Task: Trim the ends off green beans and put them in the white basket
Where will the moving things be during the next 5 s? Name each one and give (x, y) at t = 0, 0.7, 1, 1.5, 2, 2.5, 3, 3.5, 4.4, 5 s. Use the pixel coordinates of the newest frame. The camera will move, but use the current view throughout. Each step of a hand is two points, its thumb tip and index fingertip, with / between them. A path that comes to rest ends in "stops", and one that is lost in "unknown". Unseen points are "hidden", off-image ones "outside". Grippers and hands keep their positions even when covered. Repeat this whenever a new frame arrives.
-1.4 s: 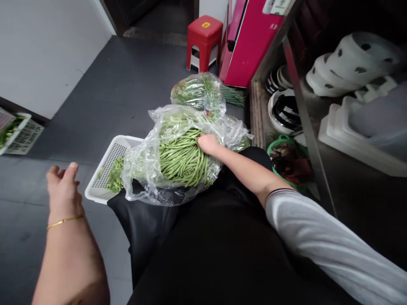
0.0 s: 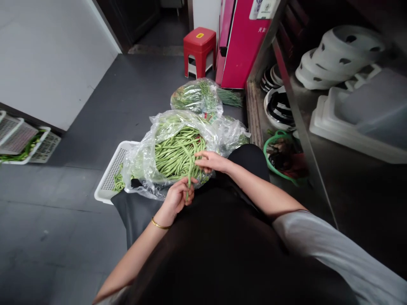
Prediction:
bunch of green beans: (189, 180) (174, 176) (188, 182) (181, 178) (188, 183) (180, 180) (179, 176) (184, 181) (187, 188) (174, 181)
left hand: (191, 189)/(196, 182) (168, 162)/(172, 170) (191, 175)/(192, 180) (192, 178)/(190, 178) (198, 188)/(192, 188) (179, 173)/(177, 177) (181, 166)/(186, 167) (195, 174)/(192, 178) (198, 179)/(196, 186) (168, 161)/(173, 176)
right hand: (194, 162)/(194, 158) (189, 170)/(194, 170) (188, 171)/(194, 171) (189, 188)/(193, 187) (191, 184)/(196, 183) (172, 158)/(169, 149) (188, 176)/(190, 176) (191, 169)/(191, 165) (195, 158)/(199, 158) (192, 171)/(195, 172)

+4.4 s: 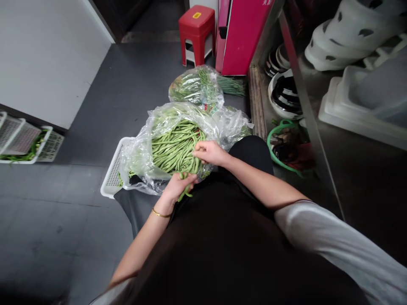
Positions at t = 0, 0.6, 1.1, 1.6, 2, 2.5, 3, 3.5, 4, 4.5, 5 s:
bunch of green beans: (186, 185) (172, 178) (178, 183) (177, 181) (182, 188) (172, 179) (177, 179) (181, 178) (182, 188) (180, 183) (187, 192)
left hand: (197, 176)/(195, 183) (165, 158)/(171, 173) (187, 178)/(188, 181) (178, 165)/(177, 172) (197, 186)/(192, 188) (179, 173)/(179, 170) (182, 165)/(186, 166) (183, 165)/(186, 166) (190, 180)/(189, 186) (188, 177)/(186, 178) (194, 187)/(191, 185)
right hand: (192, 154)/(197, 154) (189, 168)/(193, 169) (190, 171)/(195, 171) (182, 179)/(186, 179) (201, 185)/(200, 186) (180, 154)/(188, 154) (190, 147)/(193, 150) (199, 161)/(199, 169) (186, 168)/(190, 168) (185, 189)/(195, 190) (190, 176)/(200, 186)

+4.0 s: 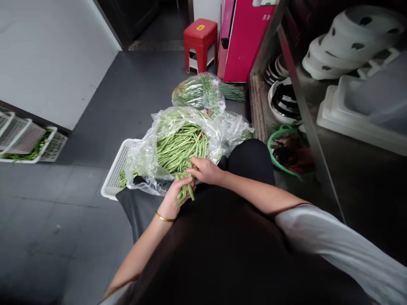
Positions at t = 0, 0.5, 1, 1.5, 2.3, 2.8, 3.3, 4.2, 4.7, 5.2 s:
bunch of green beans: (185, 186) (183, 182) (189, 191) (180, 185) (183, 189) (189, 177) (172, 171) (185, 192) (185, 187) (184, 184)
left hand: (193, 179)/(191, 185) (191, 176)/(188, 177) (197, 186)/(194, 184) (186, 179)/(188, 179) (187, 181)/(185, 184) (195, 168)/(191, 167) (176, 161)/(173, 165) (194, 183)/(192, 185) (192, 177)/(193, 178) (187, 170)/(187, 173)
right hand: (189, 168)/(193, 168) (187, 188)/(197, 190) (193, 175)/(202, 185) (163, 155)/(163, 155) (166, 151)/(164, 153) (182, 151)/(188, 155) (197, 169)/(201, 170) (200, 146)/(205, 151) (196, 163)/(201, 166) (191, 181)/(196, 182)

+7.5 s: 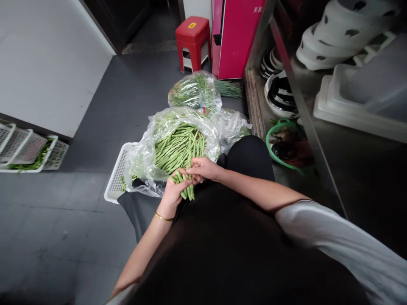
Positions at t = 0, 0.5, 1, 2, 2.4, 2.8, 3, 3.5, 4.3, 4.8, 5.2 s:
bunch of green beans: (185, 185) (184, 181) (189, 192) (188, 189) (149, 191) (115, 179) (121, 174) hidden hidden hidden hidden
bunch of green beans: hidden hidden hidden hidden hidden hidden hidden (187, 166) (191, 177) (191, 176) (187, 177)
left hand: (195, 181)/(188, 178) (191, 176)/(188, 170) (196, 187)/(194, 181) (193, 182)/(191, 178) (146, 184)/(144, 178) (111, 172)/(104, 170) (100, 168)/(95, 165) (186, 161)/(190, 162) (187, 171)/(188, 174) (197, 175)/(196, 177) (186, 168)/(184, 174)
right hand: (188, 171)/(192, 172) (191, 195)/(197, 194) (194, 170)/(198, 172) (193, 174)/(196, 174) (172, 190)/(179, 189) (185, 160)/(186, 157) (172, 168)/(172, 167) (197, 172)/(198, 174) (193, 178)/(191, 179) (193, 165)/(193, 168) (187, 184)/(192, 190)

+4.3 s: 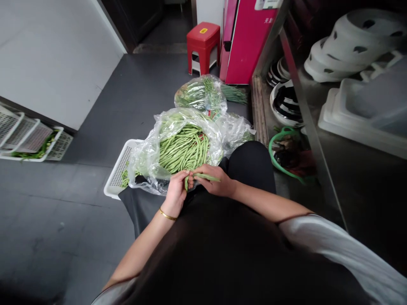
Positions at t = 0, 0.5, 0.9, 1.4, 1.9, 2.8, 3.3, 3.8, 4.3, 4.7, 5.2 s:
bunch of green beans: (194, 177) (193, 176) (189, 177) (191, 186) (168, 180) (182, 180) (178, 179) (187, 188) (188, 182) (191, 186) (182, 182)
left hand: (190, 171)/(190, 174) (199, 175)/(198, 178) (189, 168)/(186, 174) (204, 184)/(201, 185) (173, 172)/(174, 170) (190, 172)/(189, 172) (185, 171)/(184, 169) (191, 177)/(197, 181) (189, 171)/(190, 177) (199, 197)/(197, 189) (194, 178)/(191, 179)
right hand: (196, 179)/(193, 179) (196, 166)/(196, 169) (189, 184)/(193, 191) (198, 179)/(202, 183) (195, 170)/(194, 170) (202, 183)/(204, 188) (197, 170)/(199, 175) (194, 148)/(198, 155) (194, 167)/(198, 170) (198, 183)/(201, 184) (192, 190)/(198, 193)

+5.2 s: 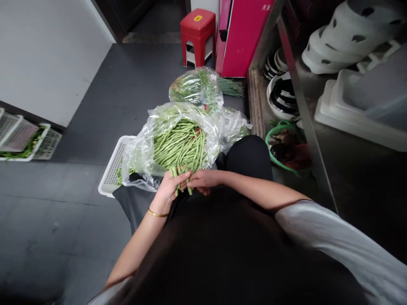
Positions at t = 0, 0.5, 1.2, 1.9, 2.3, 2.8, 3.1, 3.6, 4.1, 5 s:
bunch of green beans: (179, 179) (187, 185) (171, 180) (177, 176) (178, 173) (180, 175) (184, 179) (178, 180) (176, 178) (165, 173)
left hand: (191, 175)/(187, 176) (196, 191)/(191, 190) (181, 174)/(181, 175) (181, 164)/(181, 165) (181, 161)/(180, 163) (190, 168)/(188, 168) (195, 176)/(191, 178) (190, 175)/(187, 175) (180, 167)/(179, 170) (176, 167)/(173, 162)
right hand: (189, 187)/(195, 189) (193, 181)/(202, 187) (182, 163)/(184, 163) (188, 164)/(190, 172) (190, 167)/(195, 172) (190, 160)/(192, 164) (190, 164)/(193, 165) (186, 192)/(193, 193) (186, 181)/(185, 182) (205, 177)/(215, 175)

